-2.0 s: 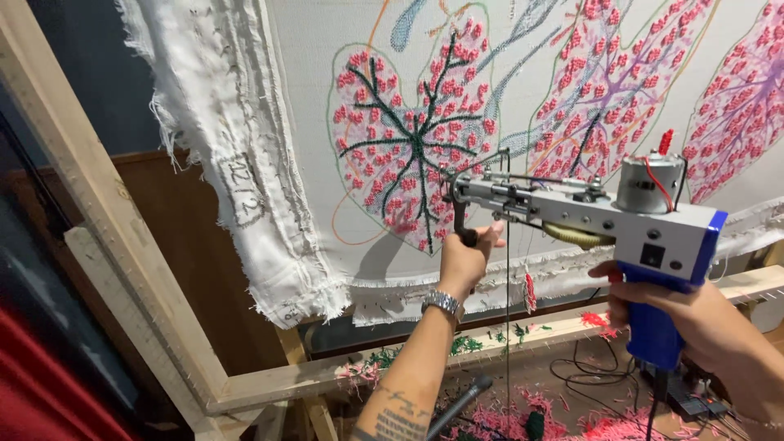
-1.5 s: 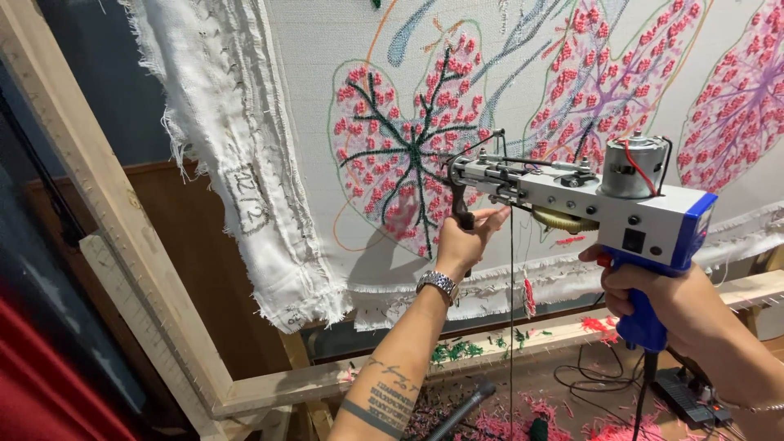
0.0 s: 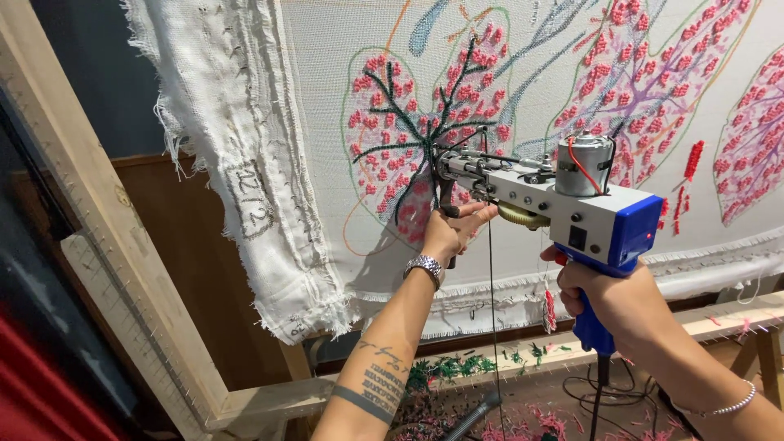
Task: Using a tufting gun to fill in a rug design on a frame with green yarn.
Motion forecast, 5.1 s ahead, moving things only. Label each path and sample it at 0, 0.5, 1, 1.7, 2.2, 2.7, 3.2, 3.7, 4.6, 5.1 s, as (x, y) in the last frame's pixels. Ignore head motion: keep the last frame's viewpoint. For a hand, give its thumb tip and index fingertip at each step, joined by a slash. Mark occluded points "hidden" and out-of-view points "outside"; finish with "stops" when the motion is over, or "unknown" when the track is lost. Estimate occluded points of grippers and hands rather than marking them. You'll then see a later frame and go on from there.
blue and silver tufting gun: (564, 208) (553, 208) (565, 206) (640, 234) (627, 223) (608, 211) (564, 210) (564, 200) (646, 213) (620, 212)
left hand: (496, 209)/(484, 209) (490, 202)/(478, 203) (485, 202)/(483, 199) (522, 234)/(533, 229) (519, 251)/(515, 256) (514, 238)/(505, 247) (497, 211)/(496, 217) (495, 202)/(496, 203) (521, 228)/(530, 234) (514, 245)/(517, 249)
right hand: (562, 281)/(549, 259) (547, 277)/(536, 258) (555, 278)/(542, 253) (645, 321)/(621, 279) (638, 310)/(615, 274) (609, 292)/(589, 260) (559, 284)/(548, 262) (557, 271)/(550, 252) (652, 303)/(622, 257) (625, 296)/(606, 264)

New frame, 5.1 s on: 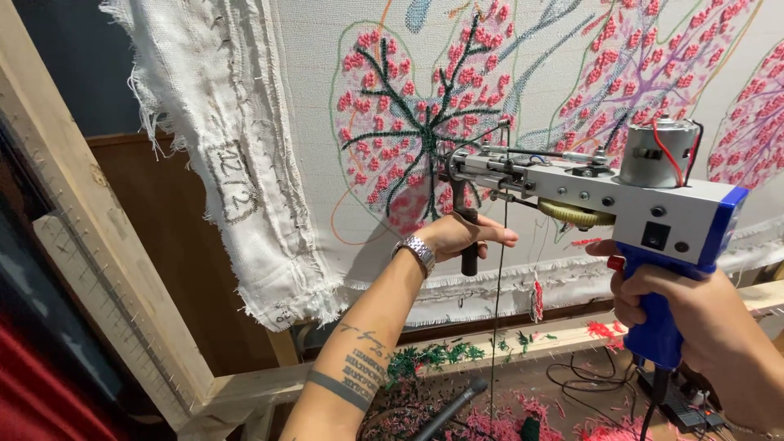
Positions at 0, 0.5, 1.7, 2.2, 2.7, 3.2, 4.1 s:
blue and silver tufting gun: (622, 202) (571, 199) (630, 216) (652, 228) (622, 213) (550, 205) (515, 220)
left hand: (511, 234)/(514, 239) (498, 204)/(497, 216) (516, 208)/(524, 206) (526, 233)/(528, 238) (517, 236)/(515, 240) (484, 204)/(477, 218) (434, 190)/(413, 199)
right hand: (624, 289)/(606, 255) (564, 275)/(554, 253) (620, 299)/(598, 260) (652, 320)/(626, 278) (621, 301)/(601, 266) (537, 275)/(530, 252) (482, 275)/(480, 266)

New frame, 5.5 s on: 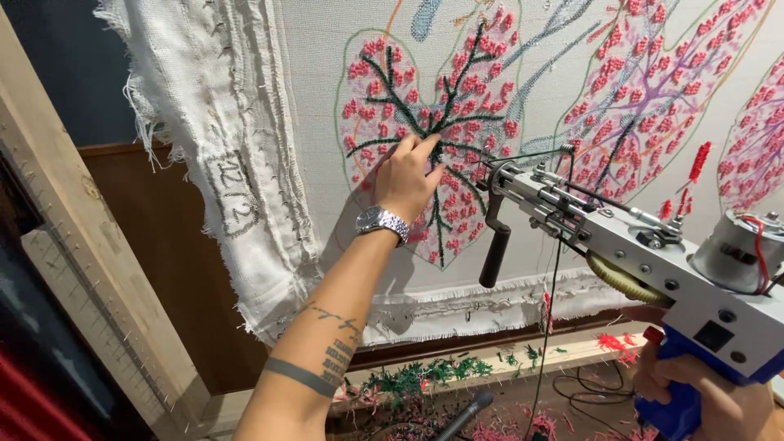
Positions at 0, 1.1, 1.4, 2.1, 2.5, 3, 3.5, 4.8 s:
blue and silver tufting gun: (674, 282) (690, 254) (703, 253) (711, 254) (713, 250) (725, 253) (728, 251) (669, 267)
left hand: (444, 165)/(436, 135) (453, 177)/(453, 156) (457, 179)/(452, 138) (462, 154)/(455, 150) (472, 156)/(459, 141) (441, 137)/(439, 138) (474, 174)/(453, 136) (518, 286)/(513, 283)
right hand: (664, 366)/(640, 319) (686, 337)/(645, 292) (697, 337)/(652, 294) (702, 338)/(659, 295) (707, 334)/(662, 294) (716, 338)/(669, 292) (717, 339)/(675, 303) (679, 344)/(650, 324)

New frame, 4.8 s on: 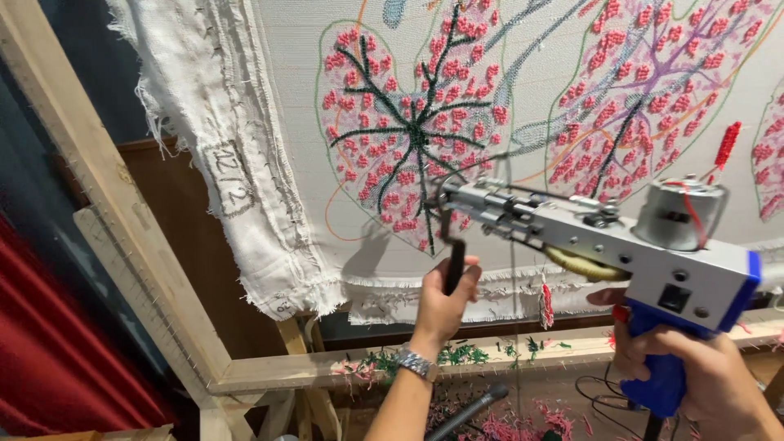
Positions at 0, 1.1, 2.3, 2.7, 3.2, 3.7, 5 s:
blue and silver tufting gun: (637, 257) (597, 267) (606, 273) (591, 256) (600, 272) (560, 259) (542, 276)
left hand: (478, 270)/(480, 269) (462, 273)/(459, 269) (467, 281)/(475, 287) (449, 262)/(461, 271) (455, 254)/(476, 269) (439, 233)/(451, 266) (431, 232)/(429, 269)
right hand: (646, 339)/(623, 319) (616, 342)/(577, 315) (626, 350)/(589, 322) (621, 327)/(595, 306) (598, 334)/(604, 324) (541, 324)/(558, 317) (522, 329)/(532, 315)

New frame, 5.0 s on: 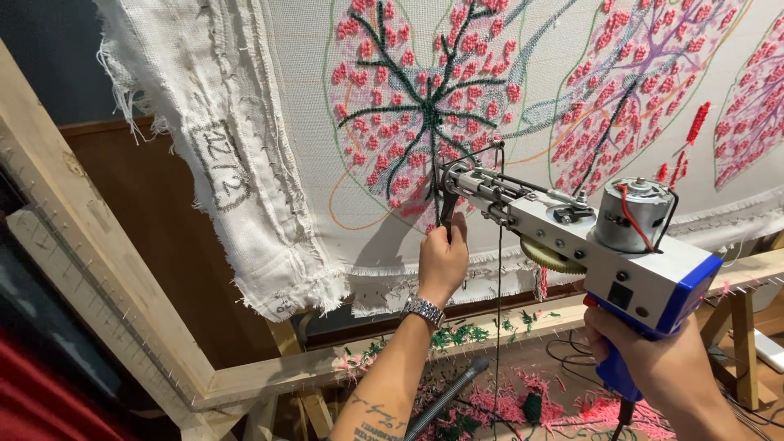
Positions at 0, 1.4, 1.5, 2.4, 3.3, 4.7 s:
blue and silver tufting gun: (597, 255) (528, 240) (527, 240) (527, 238) (523, 230) (563, 222)
left hand: (462, 215)/(456, 254) (433, 205)/(424, 218) (430, 206)/(421, 217) (425, 203)/(420, 213) (423, 193)/(418, 209) (448, 186)/(439, 198)
right hand: (589, 310)/(593, 295) (512, 294)/(509, 282) (510, 295)/(504, 282) (510, 294)/(503, 276) (507, 285)/(502, 277) (550, 277)/(544, 258)

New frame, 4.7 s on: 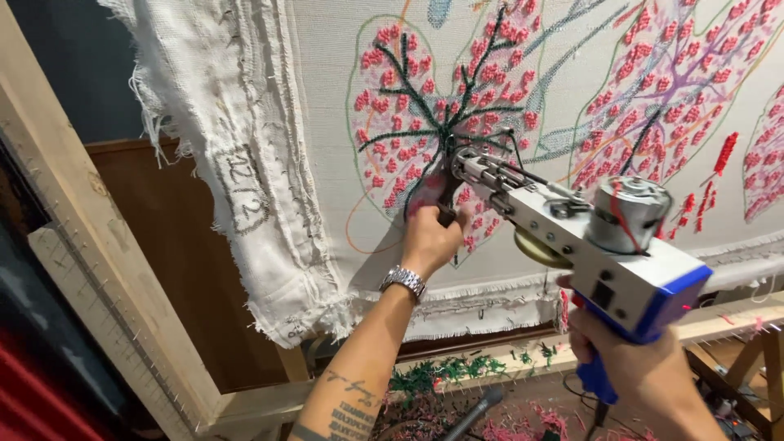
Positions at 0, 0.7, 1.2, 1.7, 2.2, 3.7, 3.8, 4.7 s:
blue and silver tufting gun: (588, 255) (683, 273) (650, 269) (617, 254) (576, 255) (628, 247) (646, 259) (657, 278)
left hand: (467, 212)/(456, 223) (541, 259)/(550, 266) (528, 268)/(534, 272) (519, 250)/(521, 256) (502, 233)/(501, 236) (515, 219)/(513, 225) (525, 230)/(533, 231) (539, 277)/(542, 285)
right hand: (575, 313)/(568, 293) (732, 354)/(713, 312) (646, 349)/(632, 305) (609, 328)/(597, 297) (568, 319)/(561, 305) (614, 319)/(603, 292) (628, 327)/(618, 296) (658, 358)/(646, 323)

